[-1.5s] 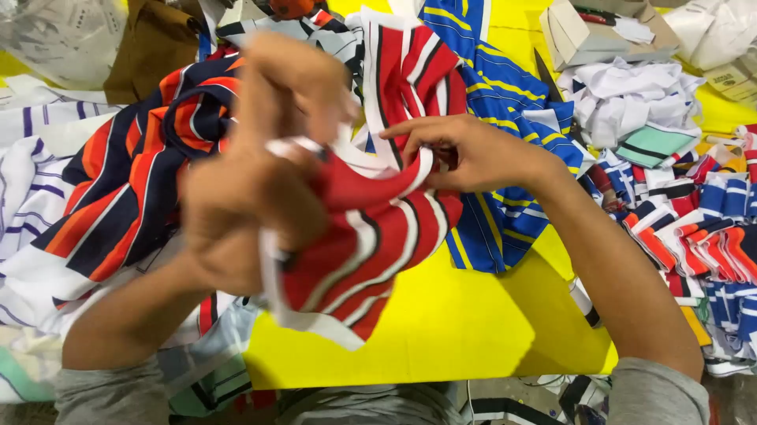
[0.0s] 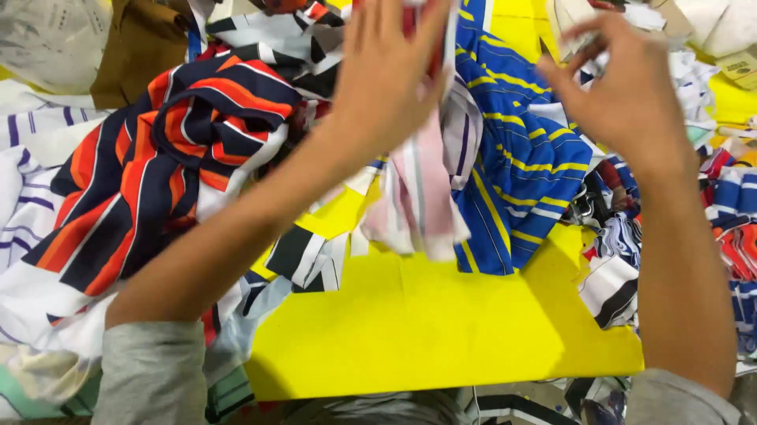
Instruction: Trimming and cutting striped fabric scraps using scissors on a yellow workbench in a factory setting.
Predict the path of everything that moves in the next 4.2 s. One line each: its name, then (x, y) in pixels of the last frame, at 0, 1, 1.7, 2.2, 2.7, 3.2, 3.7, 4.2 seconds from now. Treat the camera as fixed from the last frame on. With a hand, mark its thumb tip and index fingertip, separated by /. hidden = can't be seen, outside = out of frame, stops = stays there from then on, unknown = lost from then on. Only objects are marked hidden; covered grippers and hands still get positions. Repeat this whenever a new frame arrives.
red fabric with white and black stripes: hidden (389, 196) (399, 197) (397, 185) (482, 295) (407, 127) (412, 109) (449, 133)
red-handled thread snips: hidden (488, 245) (532, 108) (613, 158) (671, 194) (536, 37) (562, 176) hidden
pale pink striped fabric: (414, 189) (364, 156) (371, 251) (371, 251) (371, 251) (371, 251) (371, 251) hidden
right hand: (540, 70)/(565, 68) (444, 279)/(444, 262) (476, 147)/(476, 64) (477, 243)/(441, 208) (632, 218)/(604, 221) (459, 102)/(481, 109) (525, 182)/(535, 183) (485, 227)/(506, 202)

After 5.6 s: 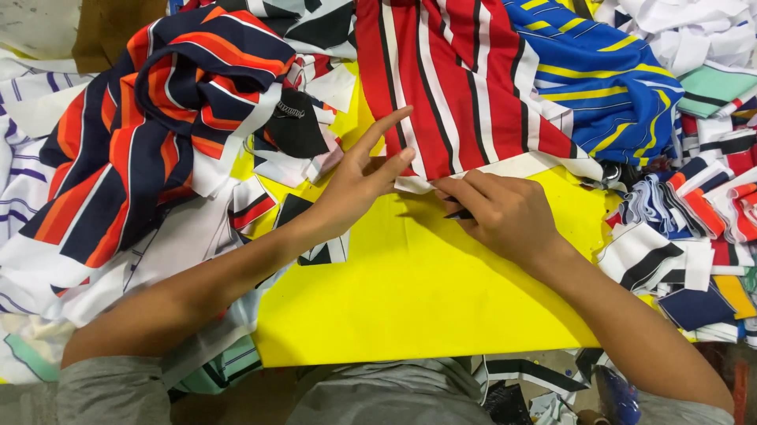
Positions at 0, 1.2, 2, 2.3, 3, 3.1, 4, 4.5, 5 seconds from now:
red fabric with white and black stripes: (455, 89) (453, 97) (454, 105) (453, 106) (450, 105) (450, 106) (447, 108) (448, 112) (449, 116)
red-handled thread snips: (459, 211) (451, 222) (449, 224) stops
left hand: (415, 156)/(414, 111) (419, 186)/(416, 149) (421, 193)/(420, 157) (420, 193)/(420, 155) (420, 190)/(418, 149) (420, 189)/(417, 148) (421, 192)/(419, 148) (424, 197)/(422, 152) (427, 202)/(425, 157)
right hand: (445, 197)/(443, 186) (458, 189)/(431, 223) (454, 195)/(432, 228) (454, 195)/(433, 228) (455, 197)/(434, 229) (455, 197)/(435, 229) (455, 200)/(436, 233) stops

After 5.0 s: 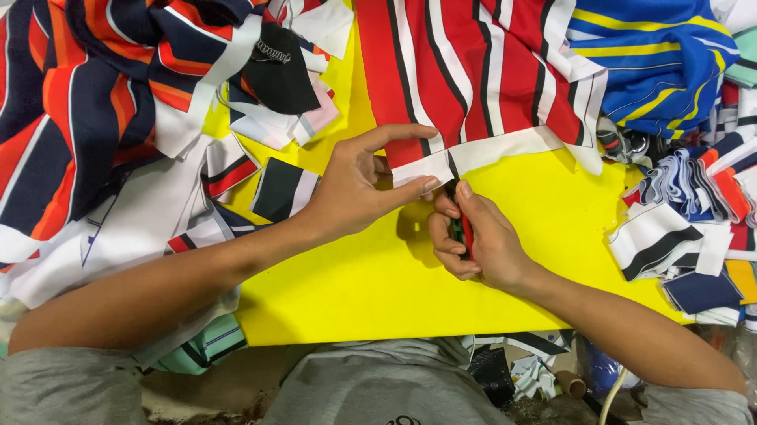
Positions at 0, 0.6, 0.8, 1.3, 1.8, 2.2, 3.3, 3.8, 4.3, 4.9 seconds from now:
left hand: (437, 181)/(438, 127) (441, 188)/(443, 131) (441, 191)/(443, 133) (442, 192)/(444, 135) (441, 197)/(445, 138) (440, 198)/(443, 138) (424, 170)/(433, 140) (435, 196)/(438, 140) (417, 166)/(428, 139) (426, 177)/(427, 138)
right hand: (469, 178)/(445, 216) (471, 183)/(446, 219) (472, 185)/(447, 221) (472, 187)/(448, 225) (471, 188)/(448, 227) (470, 188)/(448, 229) (466, 183)/(446, 223) (470, 185)/(442, 223) (465, 179)/(429, 230) (465, 189)/(444, 227)

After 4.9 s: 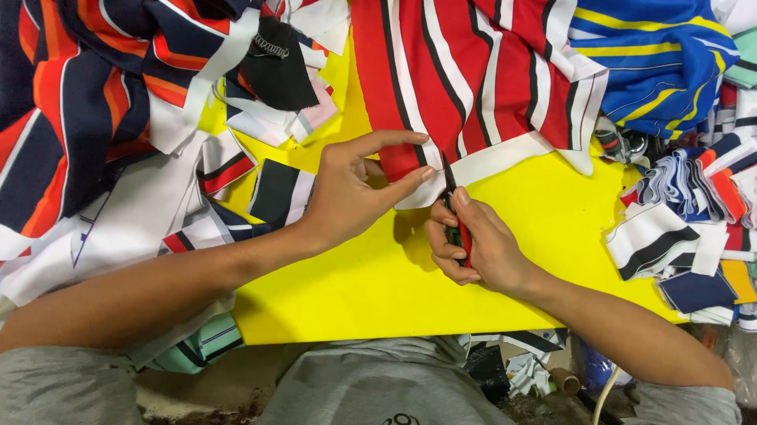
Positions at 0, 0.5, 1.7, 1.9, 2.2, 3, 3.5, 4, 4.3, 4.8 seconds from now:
left hand: (426, 175)/(428, 136) (431, 184)/(431, 142) (433, 193)/(434, 143) (434, 193)/(436, 142) (435, 193)/(438, 142) (423, 174)/(434, 147) (427, 191)/(433, 149) (428, 196)/(436, 151) (430, 197)/(436, 152) (433, 201)/(442, 154)

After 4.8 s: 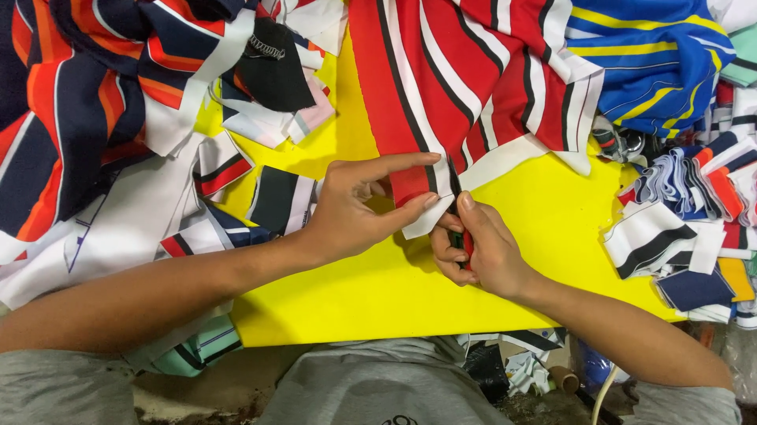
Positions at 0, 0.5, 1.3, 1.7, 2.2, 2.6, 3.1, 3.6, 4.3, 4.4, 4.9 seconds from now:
left hand: (432, 202)/(440, 155) (433, 204)/(440, 155) (434, 209)/(441, 157) (435, 211)/(445, 161) (437, 211)/(447, 163) (436, 213)/(444, 146) (435, 217)/(441, 138) (439, 225)/(446, 145) (437, 229)/(440, 143) (432, 218)/(432, 138) (422, 176)/(432, 143)
right hand: (470, 195)/(449, 240) (469, 197)/(451, 239) (472, 200)/(452, 241) (472, 200)/(450, 245) (473, 199)/(449, 247) (468, 196)/(447, 240) (469, 199)/(445, 242) (473, 197)/(445, 256) (472, 201)/(445, 263) (471, 196)/(446, 257) (466, 192)/(448, 234)

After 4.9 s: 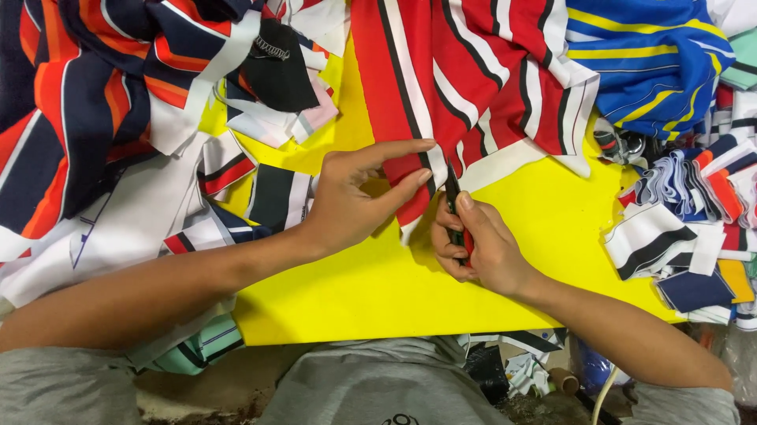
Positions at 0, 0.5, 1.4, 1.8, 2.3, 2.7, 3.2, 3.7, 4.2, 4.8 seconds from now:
left hand: (425, 175)/(436, 142) (428, 188)/(435, 138) (429, 197)/(434, 139) (431, 200)/(434, 139) (432, 203)/(436, 140) (435, 207)/(440, 144) stops
right hand: (469, 192)/(450, 233) (470, 194)/(451, 236) (468, 198)/(448, 242) (469, 199)/(449, 245) (468, 199)/(449, 252) (470, 201)/(446, 256) (473, 202)/(448, 261) (470, 201)/(450, 257) (472, 200)/(452, 261) (472, 198)/(452, 263)

